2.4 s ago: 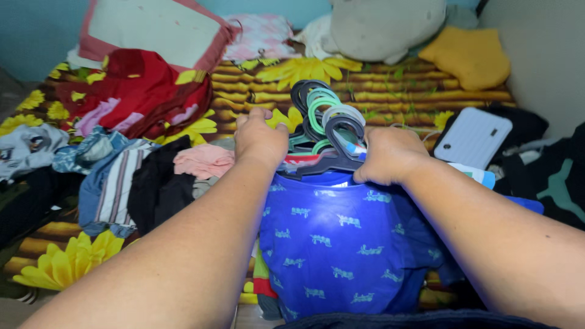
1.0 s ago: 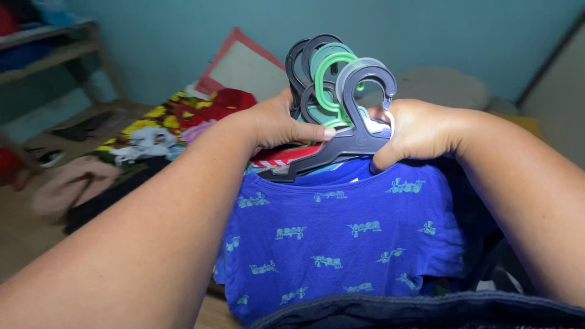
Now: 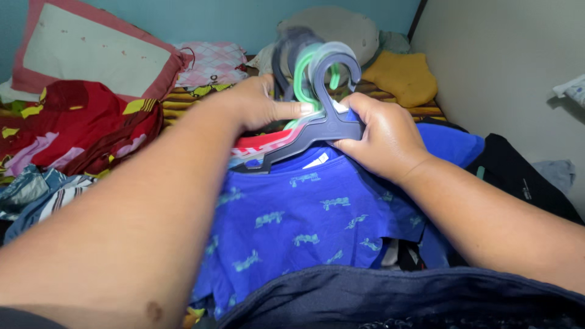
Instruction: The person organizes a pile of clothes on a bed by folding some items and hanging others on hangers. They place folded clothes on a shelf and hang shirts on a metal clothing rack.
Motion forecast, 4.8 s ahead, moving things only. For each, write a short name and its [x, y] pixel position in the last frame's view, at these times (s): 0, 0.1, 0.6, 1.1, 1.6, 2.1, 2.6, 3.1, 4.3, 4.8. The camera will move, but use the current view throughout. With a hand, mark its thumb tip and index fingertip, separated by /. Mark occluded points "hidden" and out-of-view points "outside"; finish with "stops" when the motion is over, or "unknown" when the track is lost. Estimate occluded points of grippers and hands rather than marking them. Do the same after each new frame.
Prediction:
bunch of blue and white shirts on hangers: [311, 210] [309, 201] [267, 191] [223, 205] outside outside outside outside outside outside
lime green shirt on green hanger: [265, 143] [270, 130] [212, 201] [109, 326] outside outside outside outside outside outside
left hand: [310, 117]/[292, 102] [304, 110]/[269, 66] [278, 112]/[284, 101] [229, 70]/[239, 66] outside unknown
right hand: [333, 143]/[340, 112] [333, 134]/[340, 107] [297, 101]/[302, 58] [195, 25]/[219, 75] outside unknown

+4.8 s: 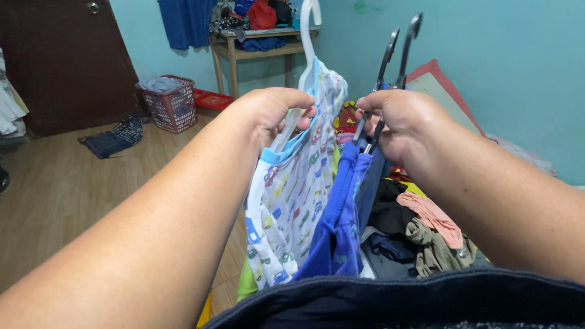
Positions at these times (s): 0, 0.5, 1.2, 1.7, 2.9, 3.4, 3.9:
bunch of blue and white shirts on hangers: [320, 196] [341, 202] [335, 212] [352, 212] [333, 187] [322, 191] [310, 180]
lime green shirt on green hanger: [247, 279] [249, 287] [274, 265] [252, 265] [243, 243] [234, 258] [243, 227]
left hand: [312, 101]/[312, 105] [307, 105]/[301, 116] [344, 132]/[354, 132] [376, 169]/[358, 163] [364, 119]/[361, 129] [342, 107]/[331, 122] [278, 87]/[278, 108]
right hand: [363, 103]/[368, 101] [375, 95]/[375, 95] [340, 117]/[335, 123] [409, 91]/[402, 95] [369, 89]/[365, 91] [345, 87]/[342, 92] [313, 95]/[312, 99]

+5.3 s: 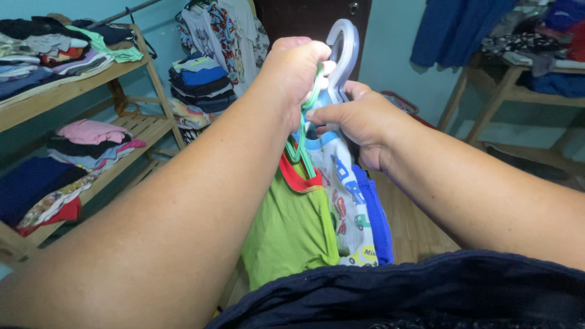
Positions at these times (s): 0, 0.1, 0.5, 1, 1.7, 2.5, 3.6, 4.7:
bunch of blue and white shirts on hangers: [349, 192] [348, 179] [335, 114] [289, 84] [229, 47] [174, 40] [161, 67] [158, 74]
lime green shirt on green hanger: [288, 224] [289, 212] [290, 159] [273, 123] [212, 90] [157, 81] [151, 119] [203, 140]
empty black plastic hanger: [142, 37] [142, 37] [142, 37] [142, 37] [142, 37] [137, 43] [135, 52] [132, 45]
left hand: [326, 54]/[325, 54] [322, 39]/[323, 42] outside/[310, 2] outside outside [131, 5]/[123, 7] [137, 30]/[145, 36] [144, 27]/[141, 30]
right hand: [311, 116]/[319, 92] [305, 103]/[311, 82] [305, 57]/[304, 44] [259, 34]/[258, 27] [204, 2]/[201, 1] outside [133, 22]/[132, 23] [129, 22]/[131, 26]

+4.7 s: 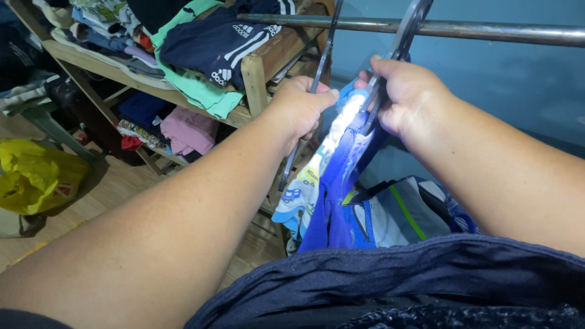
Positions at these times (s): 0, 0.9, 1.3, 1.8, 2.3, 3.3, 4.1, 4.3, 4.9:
bunch of blue and white shirts on hangers: [334, 169] [280, 240] stops
lime green shirt on green hanger: [349, 197] [349, 197] [349, 197] [349, 197] [349, 197] [297, 245] [248, 256] [264, 261] [263, 236]
empty black plastic hanger: [309, 101] [256, 166] [220, 221] [243, 217] [229, 283] [259, 247] [238, 252] [242, 265] [265, 242]
left hand: [338, 94]/[329, 94] [258, 180]/[257, 178] [202, 245]/[199, 246] [255, 210]/[247, 220] [234, 280]/[233, 283] [261, 246]/[261, 245] [230, 257]/[236, 255] [237, 265]/[241, 263] [263, 247]/[266, 246]
right hand: [376, 60]/[372, 69] [249, 149]/[257, 123] [230, 271]/[239, 261] [261, 234]/[265, 229] [294, 252]/[306, 246] [316, 244]/[316, 244] [297, 271]/[308, 265] [310, 279]/[313, 278] [312, 231]/[313, 225]

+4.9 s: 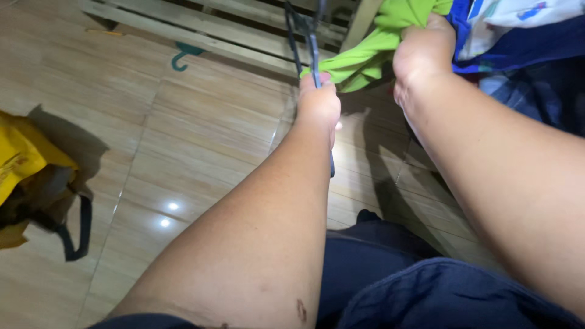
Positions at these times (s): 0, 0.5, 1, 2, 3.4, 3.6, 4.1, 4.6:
lime green shirt on green hanger: [379, 46] [413, 49] [420, 16] [269, 180] hidden hidden hidden hidden
empty black plastic hanger: [315, 78] [371, 83] [343, 110] hidden hidden hidden hidden hidden
left hand: [327, 85]/[326, 83] [391, 76]/[380, 65] [369, 108]/[370, 106] unknown
right hand: [421, 34]/[418, 21] [451, 4]/outside outside unknown

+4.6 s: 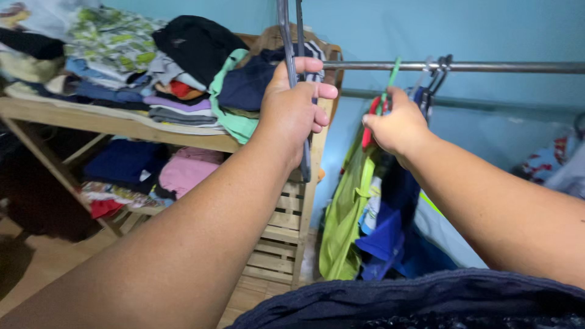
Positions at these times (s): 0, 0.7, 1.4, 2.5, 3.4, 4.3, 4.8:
bunch of blue and white shirts on hangers: [393, 206] [393, 206] [413, 189] [385, 185] [367, 185] [351, 150] [351, 150]
lime green shirt on green hanger: [349, 206] [339, 149] stops
empty black plastic hanger: [294, 82] [496, 114] [468, 154] [437, 142] [413, 144] [433, 132] hidden
left hand: [315, 90]/[316, 66] [521, 99]/[528, 95] [437, 162]/[424, 138] [395, 141]/[388, 144] [373, 143]/[365, 130] [309, 195]/[283, 175] outside
right hand: [367, 119]/[392, 88] outside/[556, 67] [465, 185]/[456, 202] [426, 124]/[424, 106] [402, 135]/[403, 132] [314, 192]/[334, 125] outside/[73, 255]

